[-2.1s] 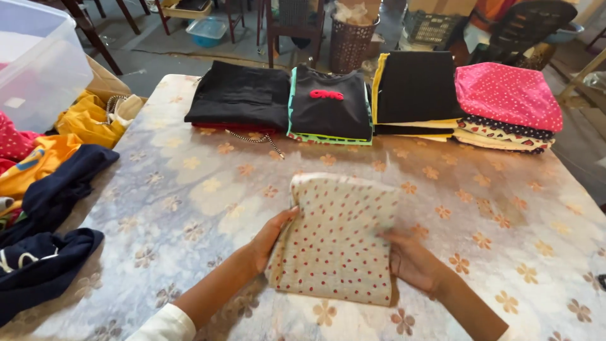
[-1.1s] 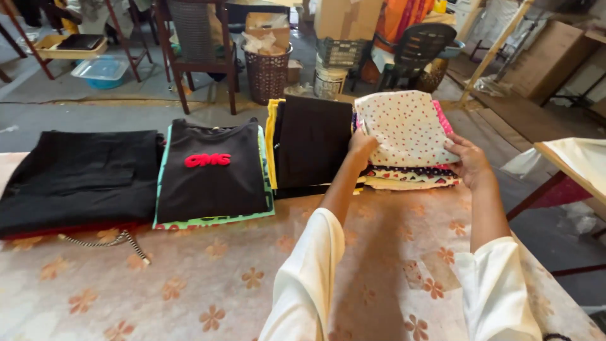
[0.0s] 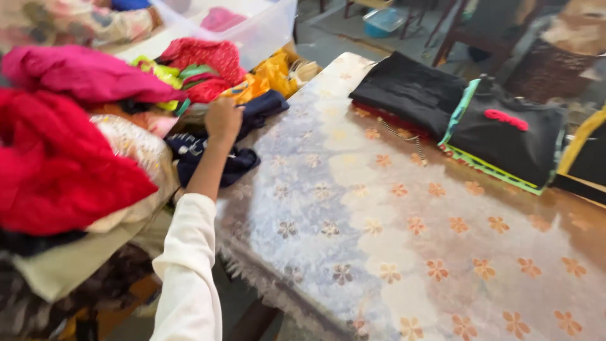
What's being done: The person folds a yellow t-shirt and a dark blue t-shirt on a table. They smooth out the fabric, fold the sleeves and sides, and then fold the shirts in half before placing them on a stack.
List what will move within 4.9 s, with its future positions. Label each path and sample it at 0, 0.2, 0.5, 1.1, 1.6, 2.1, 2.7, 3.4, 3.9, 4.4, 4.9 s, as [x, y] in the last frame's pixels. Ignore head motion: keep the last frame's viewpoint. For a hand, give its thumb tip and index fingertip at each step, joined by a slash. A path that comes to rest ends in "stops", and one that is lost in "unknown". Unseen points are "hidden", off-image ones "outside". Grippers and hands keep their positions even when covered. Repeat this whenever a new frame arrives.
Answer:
yellow printed t-shirt: [246, 90] [246, 90] [246, 90] [186, 116] [463, 331] [460, 332] [412, 273] [451, 321] [452, 318] outside [465, 244]
left hand: [240, 106]/[231, 105] [186, 117]/[178, 115] [208, 100]/[208, 100] [185, 115]/[185, 118] [360, 275]/[369, 262] [406, 286]/[409, 264] [330, 208]/[334, 208] outside/[377, 337] [369, 340]/[370, 328] outside [368, 162]/[372, 154]

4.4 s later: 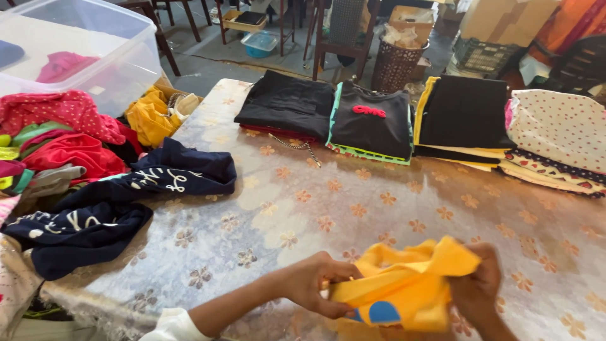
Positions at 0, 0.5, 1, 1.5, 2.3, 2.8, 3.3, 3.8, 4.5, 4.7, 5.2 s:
yellow printed t-shirt: [405, 286] [402, 188] [402, 176] [363, 250] [352, 244] [357, 230] [360, 226] [363, 232] [366, 219] [367, 215] [371, 217]
left hand: [348, 310]/[354, 287] [308, 136]/[310, 128] [295, 180]/[307, 175] [256, 248]/[269, 242] [288, 154]/[290, 148] [295, 145]/[307, 134] [287, 192]/[290, 174] [240, 291]/[247, 271] [263, 220]/[266, 202] [260, 227]/[271, 214] [284, 240]/[287, 230]
right hand: [450, 264]/[458, 259] [555, 148]/[551, 145] [537, 220]/[534, 210] [490, 297]/[481, 290] [440, 193]/[440, 193] [442, 189]/[452, 181] [434, 221]/[445, 200] [481, 335]/[476, 307] [480, 265]/[477, 250] [478, 273]/[476, 257] [463, 286]/[465, 270]

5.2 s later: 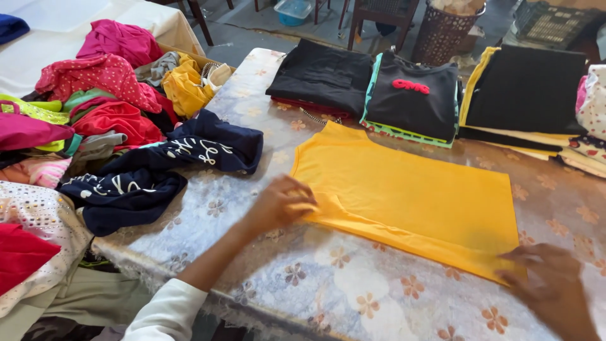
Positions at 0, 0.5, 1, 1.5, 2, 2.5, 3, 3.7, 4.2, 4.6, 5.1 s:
yellow printed t-shirt: [405, 199] [399, 199] [399, 196] [395, 201] [397, 222] [391, 228] [390, 231] [391, 238] [382, 233] [386, 234] [389, 234]
left hand: [311, 215]/[315, 205] [346, 236]/[350, 227] [343, 244]/[350, 236] [286, 229]/[297, 214] [257, 230]/[274, 219] [323, 160]/[331, 143] [323, 167]/[327, 157] [333, 180]/[332, 176] [342, 191]/[346, 169] [305, 163]/[303, 150] [305, 162]/[300, 153]
right hand: [500, 280]/[504, 264] [457, 272]/[453, 259] [468, 282]/[456, 264] [504, 296]/[495, 281] [547, 319]/[536, 305] [493, 210]/[486, 189] [488, 219]/[490, 209] [495, 225]/[481, 206] [436, 226]/[440, 196] [496, 214]/[497, 203] [495, 214]/[506, 212]

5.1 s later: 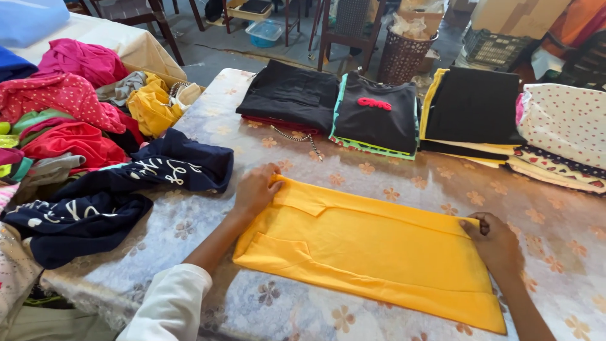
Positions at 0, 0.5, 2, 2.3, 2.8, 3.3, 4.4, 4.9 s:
left hand: [282, 182]/[277, 172] [412, 297]/[417, 287] [365, 220]/[349, 194] [340, 213]/[324, 188] [432, 248]/[422, 215] [395, 313]/[384, 265] [451, 224]/[449, 223] [465, 228]/[464, 227]
right hand: [463, 223]/[473, 220] [462, 221]/[473, 219] [458, 221]/[468, 220] [458, 221]/[468, 220] [460, 223]/[470, 222] [460, 222]/[471, 220] [473, 297]/[497, 276] [468, 317]/[491, 315]

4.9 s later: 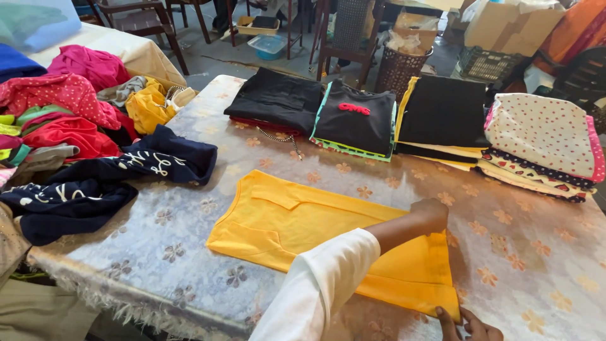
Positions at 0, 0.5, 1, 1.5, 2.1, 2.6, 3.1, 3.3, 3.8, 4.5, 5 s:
yellow printed t-shirt: [336, 237] [341, 240] [314, 223] [300, 220] [295, 217] [296, 202] [303, 186] [322, 197] [348, 219] [362, 192] [349, 195]
left hand: [439, 224]/[438, 224] [446, 220]/[432, 227] [318, 178]/[318, 170] [278, 173]/[277, 155] [288, 239]/[292, 215] [247, 178]/[264, 195] [260, 163]/[306, 160] [282, 175]/[329, 170] [302, 181]/[343, 193] [321, 186]/[334, 179] [314, 172]/[317, 166]
right hand: [438, 311]/[460, 309] [432, 305]/[446, 303] [284, 250]/[286, 240] [234, 242]/[238, 231] [339, 226]/[355, 222] [311, 184]/[313, 177] [337, 195]/[337, 183] [382, 196]/[366, 193] [368, 206]/[367, 192] [397, 179]/[394, 159] [397, 199]/[400, 188]

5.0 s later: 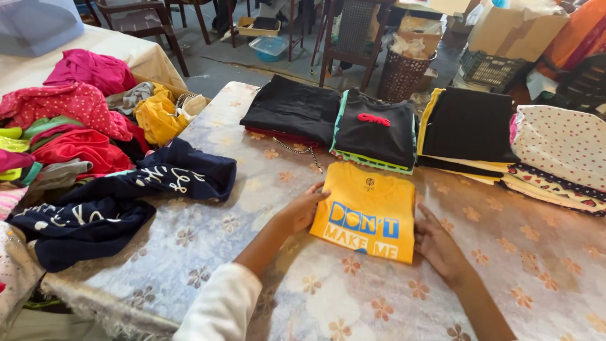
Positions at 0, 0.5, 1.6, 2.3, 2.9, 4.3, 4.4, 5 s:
yellow printed t-shirt: [365, 212] [369, 229] [366, 249] [368, 247] [366, 246] [369, 246] stops
left hand: [329, 189]/[330, 181] [327, 247]/[324, 215] [331, 189]/[330, 184] [344, 201]/[349, 186] [334, 219]/[334, 194] [398, 327]/[409, 294] stops
right hand: [418, 218]/[418, 205] [418, 270]/[420, 236] [413, 201]/[410, 206] [413, 206]/[419, 198] [391, 219]/[393, 197] [410, 203]/[414, 198] stops

